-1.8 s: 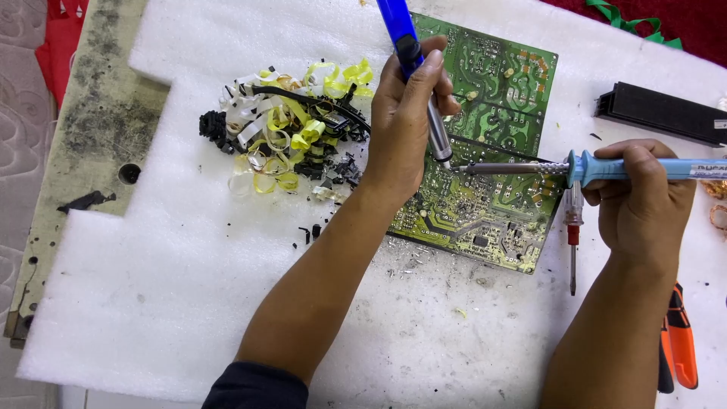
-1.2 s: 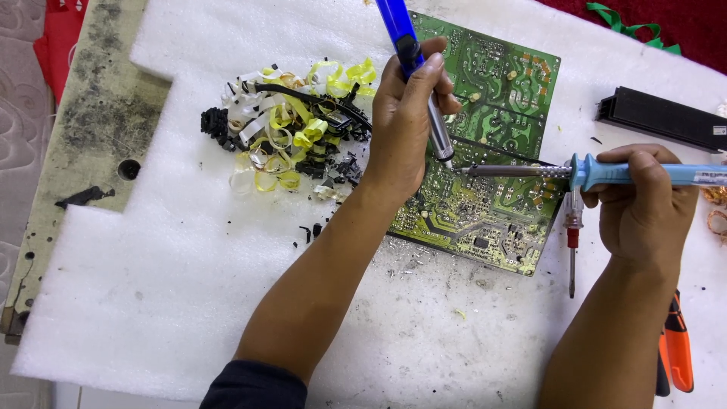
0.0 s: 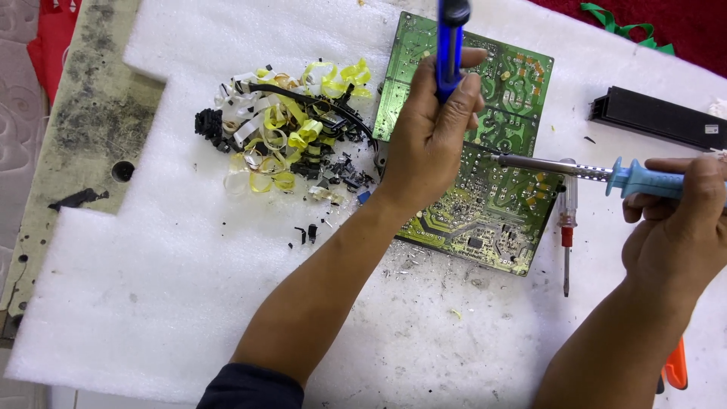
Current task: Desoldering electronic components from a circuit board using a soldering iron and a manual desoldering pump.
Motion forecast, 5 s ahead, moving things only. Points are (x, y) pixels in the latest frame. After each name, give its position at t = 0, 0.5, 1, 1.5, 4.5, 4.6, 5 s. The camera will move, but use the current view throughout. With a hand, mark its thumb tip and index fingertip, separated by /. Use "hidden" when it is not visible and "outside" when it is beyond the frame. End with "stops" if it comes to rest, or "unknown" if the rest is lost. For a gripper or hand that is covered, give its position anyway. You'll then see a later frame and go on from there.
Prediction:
blue desoldering pump: (450, 62) (354, 67) (356, 57) (395, 39) (451, 103) (423, 88) (382, 107)
light blue soldering iron: (627, 178) (620, 183) (601, 181) (626, 141) hidden hidden (696, 167)
dark-edged green circuit board: (470, 206) (470, 206) (470, 206) (470, 206) (478, 182) (473, 182) (465, 182)
left hand: (471, 86)/(478, 58) (308, 37)/(383, 106) (345, 35)/(373, 21) (431, 52)/(428, 32) (444, 124)/(444, 94) (420, 111)/(414, 83) (384, 128)/(372, 118)
right hand: (707, 162)/(648, 168) (691, 167)/(644, 178) (665, 162)/(627, 171) (637, 168)/(662, 145) unknown

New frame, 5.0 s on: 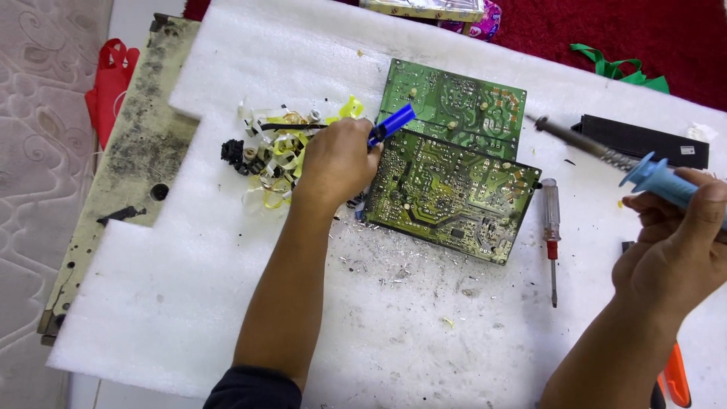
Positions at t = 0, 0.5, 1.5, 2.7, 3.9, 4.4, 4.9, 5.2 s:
blue desoldering pump: (378, 133) (382, 146) (408, 111) (399, 105) (402, 107) (411, 106) (387, 126) (394, 127)
light blue soldering iron: (651, 175) (609, 191) (555, 192) (554, 190) (554, 190) (551, 186) (548, 176) (552, 183)
left hand: (380, 150)/(370, 143) (382, 163)/(374, 157) (431, 112)/(424, 78) (421, 107)/(416, 78) (422, 109)/(419, 81) (434, 109)/(431, 79) (410, 126)/(407, 99) (412, 129)/(409, 100)
right hand: (717, 187)/(679, 178) (683, 176)/(636, 186) (613, 163)/(575, 178) (579, 164)/(571, 174) (578, 167)/(573, 174) (568, 167)/(568, 170) (563, 161)/(560, 161) (568, 168)/(563, 169)

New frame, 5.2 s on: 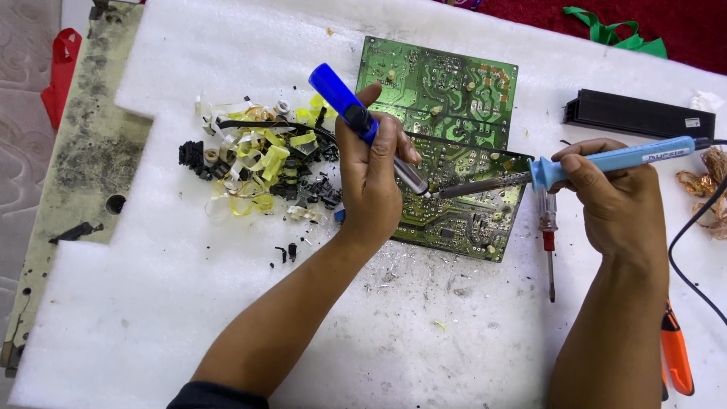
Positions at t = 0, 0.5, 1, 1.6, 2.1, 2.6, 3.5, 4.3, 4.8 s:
blue desoldering pump: (363, 125) (380, 130) (334, 138) (339, 120) (355, 127) (364, 130) (370, 136) (384, 134) (345, 117)
light blue soldering iron: (546, 173) (593, 162) (562, 177) (551, 180) (548, 181) (542, 206) (546, 200) (590, 203) (548, 210)
left hand: (384, 126)/(379, 92) (403, 136)/(402, 102) (298, 122)/(363, 174) (347, 118)/(367, 107) (373, 127)/(384, 108) (387, 135)/(390, 114) (396, 142)/(396, 119) (407, 152)/(422, 150) (359, 121)/(370, 113)
right hand: (564, 157)/(558, 157) (630, 136)/(623, 150) (601, 151)/(590, 164) (585, 153)/(571, 168) (579, 154)/(569, 165) (556, 214)/(570, 190) (557, 204)/(565, 186) (622, 192)/(621, 195) (569, 205)/(575, 193)

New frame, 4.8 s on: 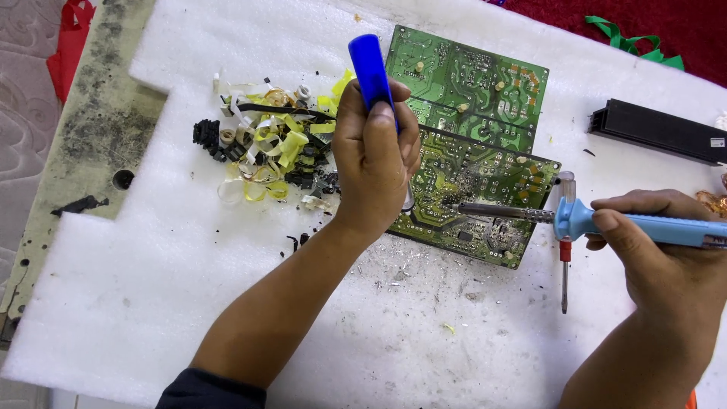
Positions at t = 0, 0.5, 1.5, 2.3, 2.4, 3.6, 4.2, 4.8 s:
blue desoldering pump: (379, 105) (384, 105) (405, 98) (409, 100) (409, 99) (418, 105) (427, 108) (434, 120)
light blue soldering iron: (573, 219) (577, 251) (529, 295) (520, 296) (510, 300) (439, 306) (431, 310) (451, 312)
left hand: (394, 110)/(407, 102) (415, 117)/(411, 88) (426, 113)/(421, 72) (432, 114)/(427, 70) (432, 115)/(427, 71) (442, 121)/(439, 76) (450, 128)/(442, 80) (458, 137)/(459, 94)
right hand: (597, 215)/(603, 204) (596, 264)/(609, 245) (546, 310)/(554, 297) (532, 309)/(541, 300) (515, 314)/(529, 309) (408, 327)/(430, 317) (396, 329)/(421, 317) (426, 329)/(444, 319)

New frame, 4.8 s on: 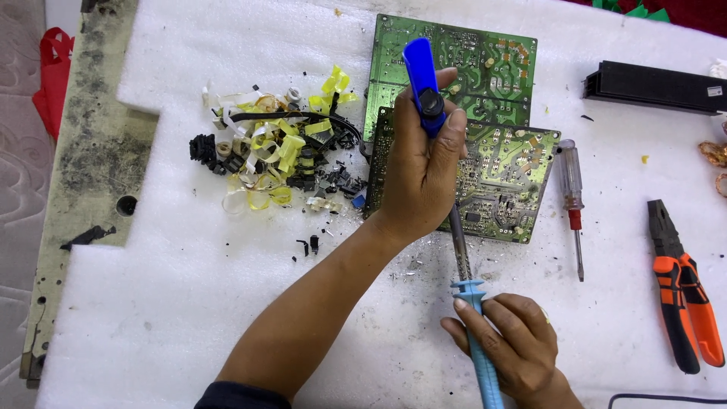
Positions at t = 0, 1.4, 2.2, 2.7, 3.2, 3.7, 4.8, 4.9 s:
blue desoldering pump: (429, 106) (367, 89) (432, 102) (429, 98) (429, 95) (431, 96) (426, 94) (423, 94)
light blue soldering iron: (469, 295) (563, 258) (571, 258) (554, 261) (551, 267) (549, 267) (522, 279) (525, 278)
left hand: (457, 119)/(452, 76) (377, 86)/(394, 72) (455, 118)/(449, 82) (452, 112)/(445, 76) (452, 112)/(444, 75) (454, 112)/(446, 73) (448, 108)/(441, 71) (446, 108)/(441, 72)
right hand: (447, 315)/(463, 303) (586, 277)/(587, 256) (602, 266)/(592, 260) (575, 277)/(573, 260) (581, 283)/(574, 265) (576, 284)/(572, 265) (530, 287)/(546, 286) (532, 285)/(547, 285)

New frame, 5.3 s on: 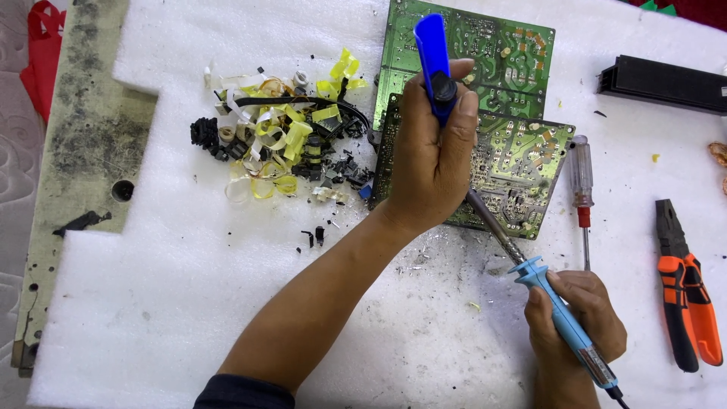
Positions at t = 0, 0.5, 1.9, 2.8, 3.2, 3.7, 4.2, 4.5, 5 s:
blue desoldering pump: (442, 90) (476, 112) (416, 92) (422, 89) (430, 91) (437, 98) (464, 104) (435, 80) (386, 72)
light blue soldering iron: (532, 274) (589, 277) (548, 268) (537, 272) (524, 277) (526, 277) (594, 279) (585, 268) (566, 260)
left hand: (470, 105)/(473, 73) (497, 136)/(494, 113) (439, 101)/(447, 76) (448, 101)/(452, 74) (455, 103)/(458, 74) (466, 112)/(468, 83) (489, 130)/(490, 94) (445, 102)/(468, 103) (402, 82)/(406, 48)
right hand: (534, 283)/(553, 279) (616, 290)/(616, 284) (566, 290)/(577, 273) (546, 289)/(565, 282) (527, 288)/(550, 293) (524, 288)/(549, 290) (628, 295)/(622, 296) (626, 282)/(623, 277) (597, 275)/(599, 267)

